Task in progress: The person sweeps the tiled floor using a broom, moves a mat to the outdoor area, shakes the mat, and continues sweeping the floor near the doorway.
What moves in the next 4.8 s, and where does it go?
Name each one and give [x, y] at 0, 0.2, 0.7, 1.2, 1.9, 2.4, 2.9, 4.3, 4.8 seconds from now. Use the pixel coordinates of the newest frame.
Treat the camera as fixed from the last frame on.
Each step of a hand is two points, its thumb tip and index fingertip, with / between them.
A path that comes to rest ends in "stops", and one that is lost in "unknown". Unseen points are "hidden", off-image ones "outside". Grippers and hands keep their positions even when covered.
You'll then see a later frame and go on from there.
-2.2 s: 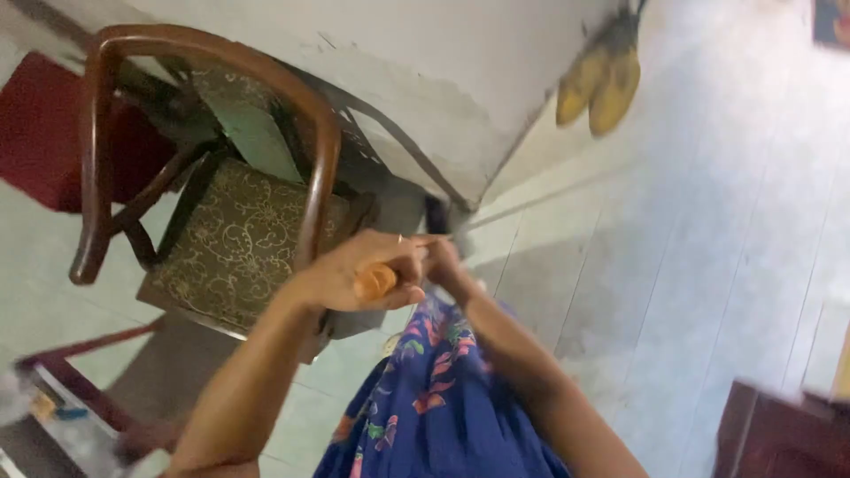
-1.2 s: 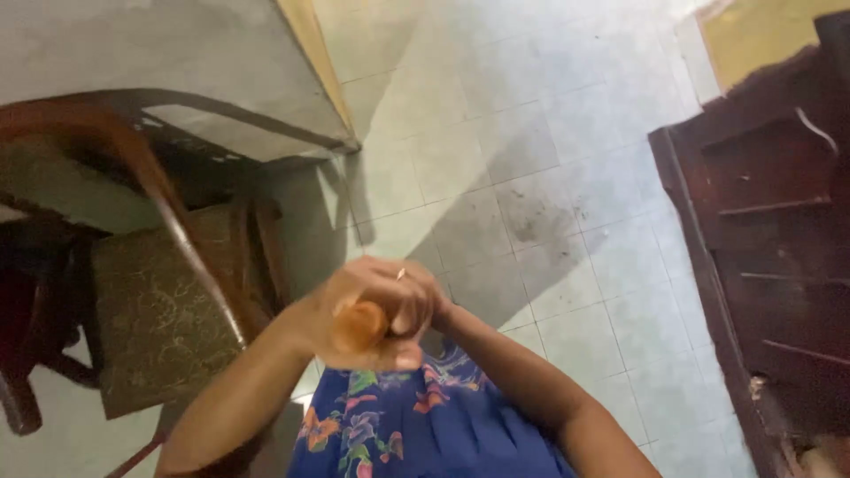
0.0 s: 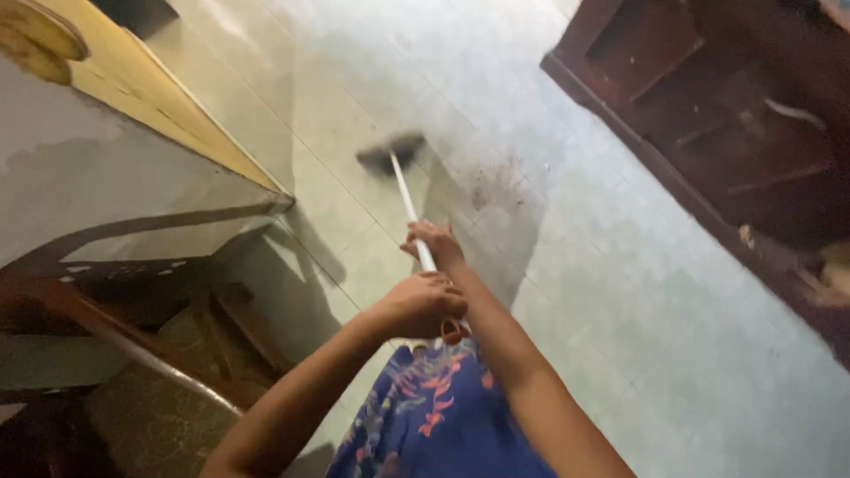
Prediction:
broom with white handle and black bristles: [414, 226] [424, 222] [548, 299] [526, 205] [631, 211] [697, 187] [670, 188] [757, 30] outside
left hand: [466, 335]/[453, 323] [466, 353]/[466, 329] [548, 338]/[530, 327] [557, 333]/[552, 314] [673, 250]/[660, 237] [779, 267]/[769, 229] [703, 196]/[694, 182] outside/[849, 3] outside
right hand: [402, 243]/[412, 240] [408, 243]/[419, 244] [521, 286]/[526, 290] [482, 213]/[497, 216] [580, 216]/[581, 215] [614, 198]/[626, 201] [622, 195]/[626, 197] [681, 59]/[679, 72] [596, 35]/[598, 44]

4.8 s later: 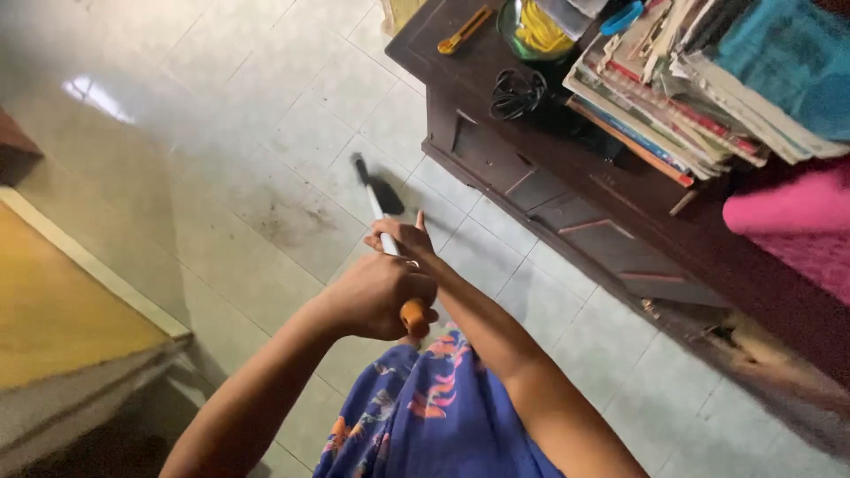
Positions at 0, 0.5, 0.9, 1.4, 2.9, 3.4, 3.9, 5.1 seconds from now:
broom with white handle and black bristles: [382, 226] [516, 269] [409, 213] [586, 310] [381, 200] [335, 132] [389, 173] [306, 368]
left hand: [427, 326]/[413, 308] [450, 306]/[439, 294] [446, 349]/[443, 321] [552, 325]/[534, 310] [367, 252]/[346, 233] [368, 171]/[339, 152] [420, 133]/[388, 142] [323, 359]/[303, 377]
right hand: [368, 243]/[379, 242] [506, 252]/[512, 270] [381, 207]/[391, 210] [561, 291]/[563, 302] [372, 203]/[380, 208] [324, 158]/[334, 158] [370, 203]/[360, 208] [292, 370]/[289, 359]

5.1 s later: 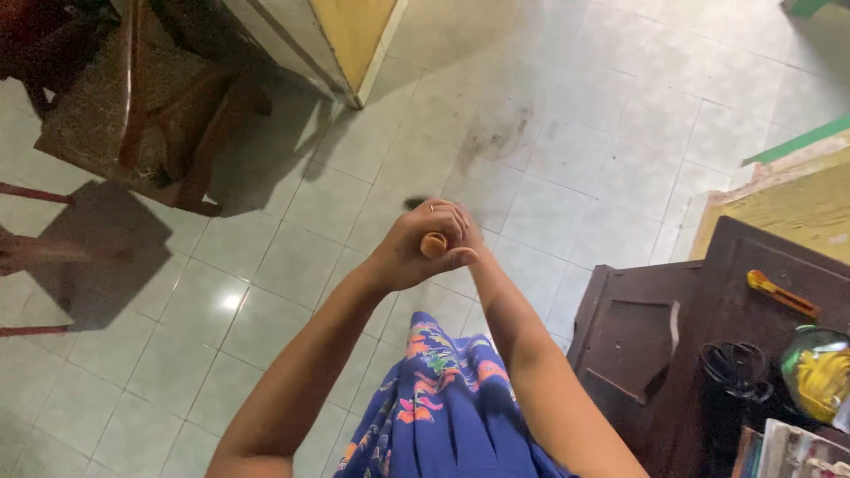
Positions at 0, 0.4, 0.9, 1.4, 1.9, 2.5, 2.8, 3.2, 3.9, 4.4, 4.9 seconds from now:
broom with white handle and black bristles: [432, 239] [458, 207] [521, 200] [490, 122] [441, 123] [426, 90] [513, 97] [483, 22] outside outside outside
left hand: [472, 261]/[451, 248] [459, 284]/[425, 265] [558, 256]/[535, 244] [531, 123]/[490, 127] [460, 145]/[437, 136] [452, 31]/[440, 17] [528, 123]/[515, 111] outside outside outside outside
right hand: [411, 221]/[416, 214] [431, 219]/[438, 212] [499, 211]/[504, 208] [450, 170]/[454, 157] [423, 153]/[432, 157] [453, 107]/[462, 121] [496, 130]/[501, 129] [471, 57]/[478, 53] [430, 22]/[434, 29] outside [371, 23]/[383, 20]

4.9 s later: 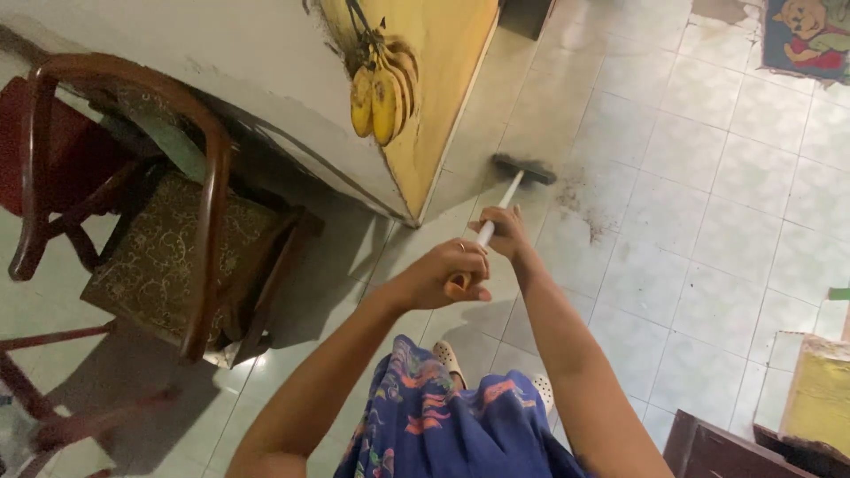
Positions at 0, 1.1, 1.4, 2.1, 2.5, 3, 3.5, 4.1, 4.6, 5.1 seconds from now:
broom with white handle and black bristles: [490, 227] [502, 123] [461, 173] [611, 261] [646, 324] [813, 347] [759, 365] outside outside outside
left hand: [490, 300]/[476, 282] [515, 148]/[497, 142] [555, 176]/[507, 161] [612, 376]/[611, 349] [697, 435]/[686, 405] outside outside/[796, 475] outside outside outside
right hand: [474, 230]/[487, 227] [479, 138]/[491, 140] [452, 200]/[460, 166] [552, 259]/[556, 256] [584, 301]/[591, 305] [695, 311]/[705, 315] [692, 336]/[695, 341] [758, 357]/[757, 356] [761, 236]/[763, 248] outside

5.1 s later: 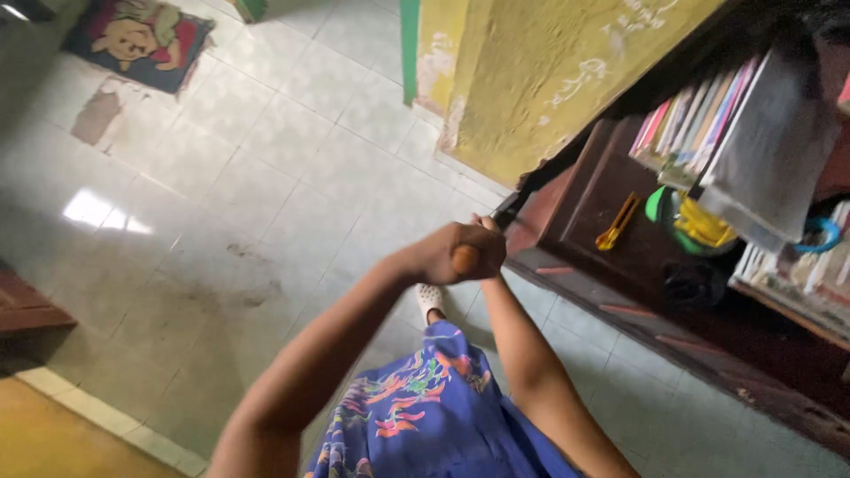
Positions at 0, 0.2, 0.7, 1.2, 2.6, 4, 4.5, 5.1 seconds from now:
broom with white handle and black bristles: [483, 235] [483, 196] [354, 174] [378, 189] [275, 445] [252, 243] [298, 144] [157, 77]
left hand: [493, 275]/[491, 264] [490, 205]/[489, 202] [413, 180]/[396, 179] [347, 169]/[338, 176] outside [309, 273]/[291, 266] [235, 128]/[217, 132] [131, 87]/[100, 69]
right hand: [464, 226]/[467, 232] [449, 209]/[454, 210] [342, 201]/[342, 184] [383, 210]/[373, 208] [276, 416]/[277, 398] [253, 264]/[266, 255] [315, 157]/[327, 160] [186, 127]/[206, 125]

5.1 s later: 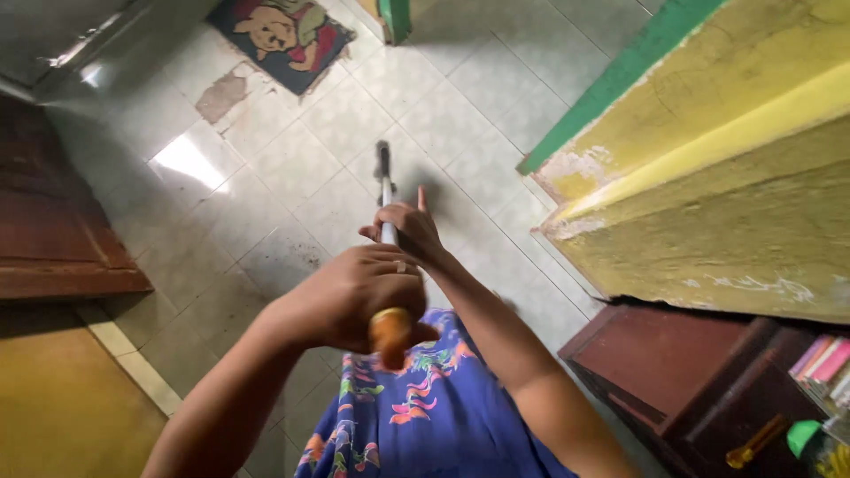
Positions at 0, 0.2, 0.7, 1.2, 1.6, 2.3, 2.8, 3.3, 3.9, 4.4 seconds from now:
broom with white handle and black bristles: [388, 230] [447, 221] [455, 179] [479, 119] [407, 73] outside outside outside outside outside
left hand: [427, 346]/[400, 316] [446, 266]/[423, 261] [526, 248]/[513, 230] [478, 87]/[459, 95] [459, 78]/[439, 64] outside outside outside outside outside
right hand: [366, 234]/[385, 235] [441, 221]/[448, 219] [427, 200]/[436, 201] [460, 135]/[466, 143] [386, 103]/[395, 112] [458, 50]/[463, 57] outside [361, 43]/[365, 41] [417, 5]/[413, 1] outside

